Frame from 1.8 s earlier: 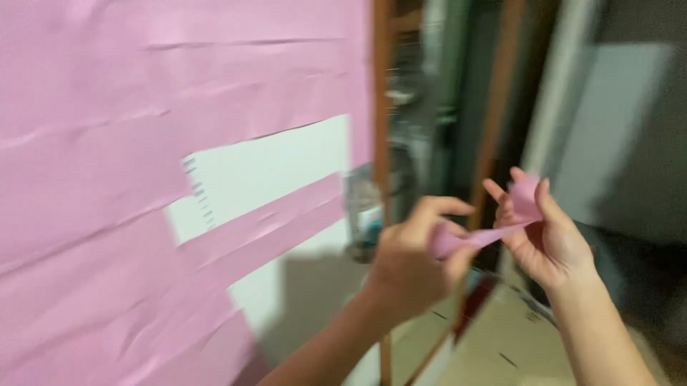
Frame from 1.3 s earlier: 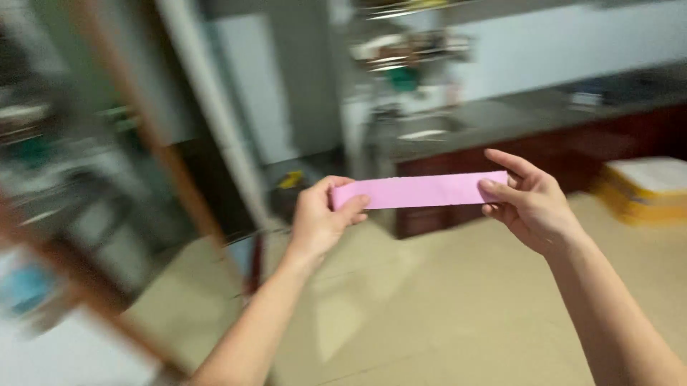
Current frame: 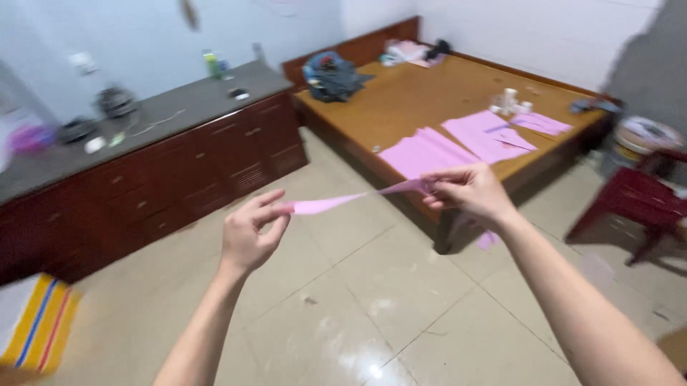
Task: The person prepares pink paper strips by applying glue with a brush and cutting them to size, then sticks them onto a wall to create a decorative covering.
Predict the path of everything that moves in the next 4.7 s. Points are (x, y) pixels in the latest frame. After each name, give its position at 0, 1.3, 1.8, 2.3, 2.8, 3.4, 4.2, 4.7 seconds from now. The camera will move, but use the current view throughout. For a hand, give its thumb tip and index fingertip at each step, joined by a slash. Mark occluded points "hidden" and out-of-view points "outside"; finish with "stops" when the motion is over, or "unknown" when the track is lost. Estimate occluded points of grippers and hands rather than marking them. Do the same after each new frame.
pink paper strip: (363, 194) (594, 45) (607, 26) (572, 18) (565, 28) (538, 81) (536, 108) (543, 108)
orange-handled paintbrush: hidden (502, 108) (502, 108) (502, 108) (502, 108) (502, 108) (504, 101) (530, 94)
left hand: (286, 218)/(294, 211) (565, 37)/(568, 30) (598, 16)/(594, 19) (542, 20)/(537, 26) (526, 63)/(515, 69) (508, 101)/(500, 100) (507, 97)/(506, 97) (533, 90)/(530, 90)
right hand: (434, 191)/(429, 177) (610, 25)/(621, 5) (597, 10)/(601, 2) (565, 8)/(568, 7) (555, 17)/(556, 17) (533, 76)/(535, 76) (533, 103)/(531, 102) (540, 102)/(539, 102)

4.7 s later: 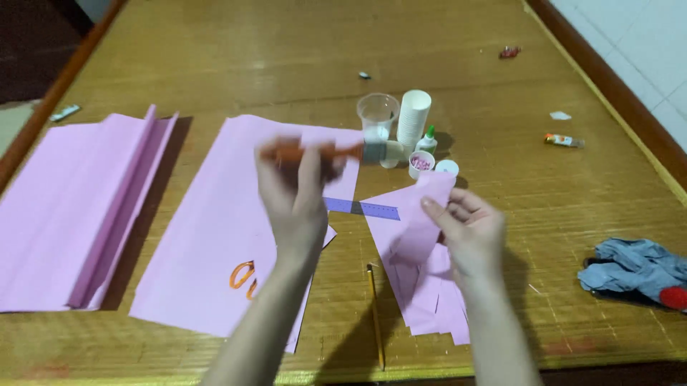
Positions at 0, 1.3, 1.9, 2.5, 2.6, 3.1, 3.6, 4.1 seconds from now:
pink paper strip: (422, 227) (368, 251) (370, 249) (368, 253) (366, 255) (360, 253) (361, 260) (362, 263)
orange-handled paintbrush: (338, 152) (310, 211) (282, 209) (290, 211) (310, 213) (290, 210) stops
left hand: (315, 144)/(300, 136) (275, 221)/(262, 216) (250, 218)/(236, 216) (262, 219)/(248, 215) (272, 218)/(258, 214) (254, 218)/(241, 213) (251, 218)/(237, 212) (250, 217)/(236, 210)
right hand: (422, 198)/(432, 191) (364, 219)/(377, 192) (364, 219)/(378, 190) (360, 222)/(372, 195) (359, 222)/(372, 194) (359, 224)/(369, 200) (357, 228)/(368, 201) (353, 231)/(361, 206)

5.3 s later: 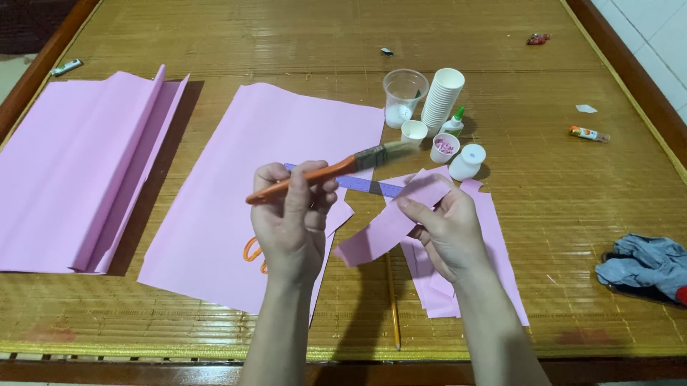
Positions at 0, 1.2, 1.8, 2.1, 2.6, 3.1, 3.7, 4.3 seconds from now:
pink paper strip: (393, 221) (410, 236) (406, 235) (414, 224) (451, 194) (449, 218) (455, 257) (409, 208)
orange-handled paintbrush: (335, 170) (348, 186) (356, 190) (329, 177) (333, 177) (338, 163) (450, 197) (353, 156)
left hand: (298, 175)/(288, 173) (329, 194)/(305, 176) (342, 195)/(321, 180) (315, 184)/(295, 176) (351, 210)/(378, 195) (380, 215)/(408, 218) (456, 298)/(468, 301) (386, 196)/(388, 200)
right hand: (396, 197)/(401, 181) (402, 200)/(409, 176) (397, 203)/(403, 177) (410, 191)/(416, 170) (453, 160)/(462, 149) (452, 160)/(458, 155) (453, 165)/(462, 157) (412, 187)/(424, 162)

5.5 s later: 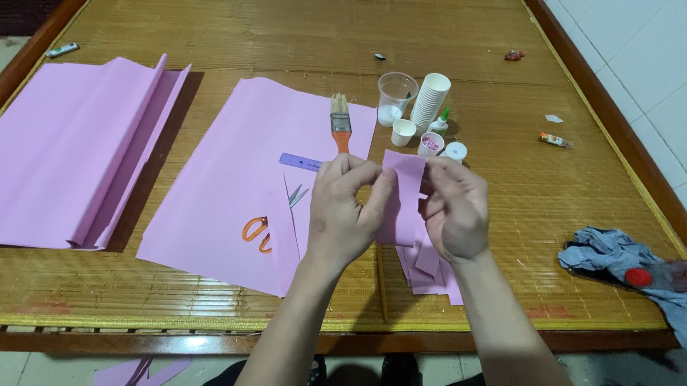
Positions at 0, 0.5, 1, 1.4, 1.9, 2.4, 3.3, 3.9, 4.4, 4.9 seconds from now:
pink paper strip: (400, 199) (407, 206) (400, 206) (397, 208) (394, 209) (395, 209) (390, 205) (397, 201) (410, 190) (412, 189)
orange-handled paintbrush: (342, 145) (342, 148) (340, 146) (340, 145) (340, 146) (343, 146) (340, 149) (394, 88) (403, 107) (409, 103)
left hand: (387, 172)/(385, 196) (394, 171)/(387, 177) (391, 172)/(386, 177) (394, 175)/(389, 175) (390, 174)/(387, 177) (389, 176)/(388, 178) (384, 173)/(382, 169) (410, 86)/(414, 80) (401, 95)/(406, 87) (398, 90)/(407, 52)
right hand: (430, 175)/(418, 162) (405, 164)/(411, 162) (405, 164)/(407, 172) (398, 165)/(400, 169) (397, 165)/(400, 174) (390, 170)/(398, 173) (401, 176)/(399, 182) (402, 182)/(402, 187) (413, 171)/(411, 180) (418, 169)/(417, 178)

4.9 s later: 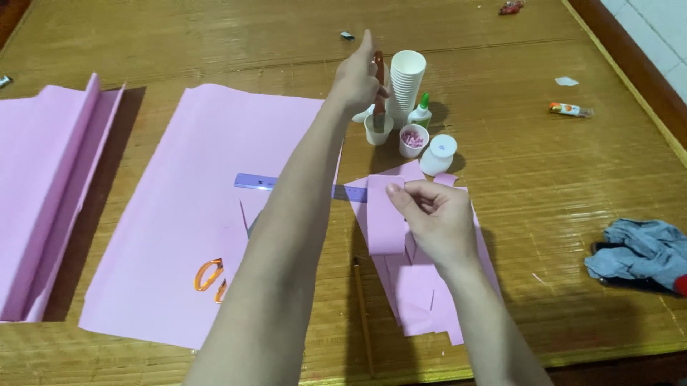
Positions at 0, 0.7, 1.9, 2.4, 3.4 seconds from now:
pink paper strip: (384, 216) (382, 197) hidden hidden hidden
left hand: (364, 80)/(369, 30) (375, 216)/(352, 183) unknown
right hand: (389, 188)/(390, 200) (407, 174)/(402, 178) unknown

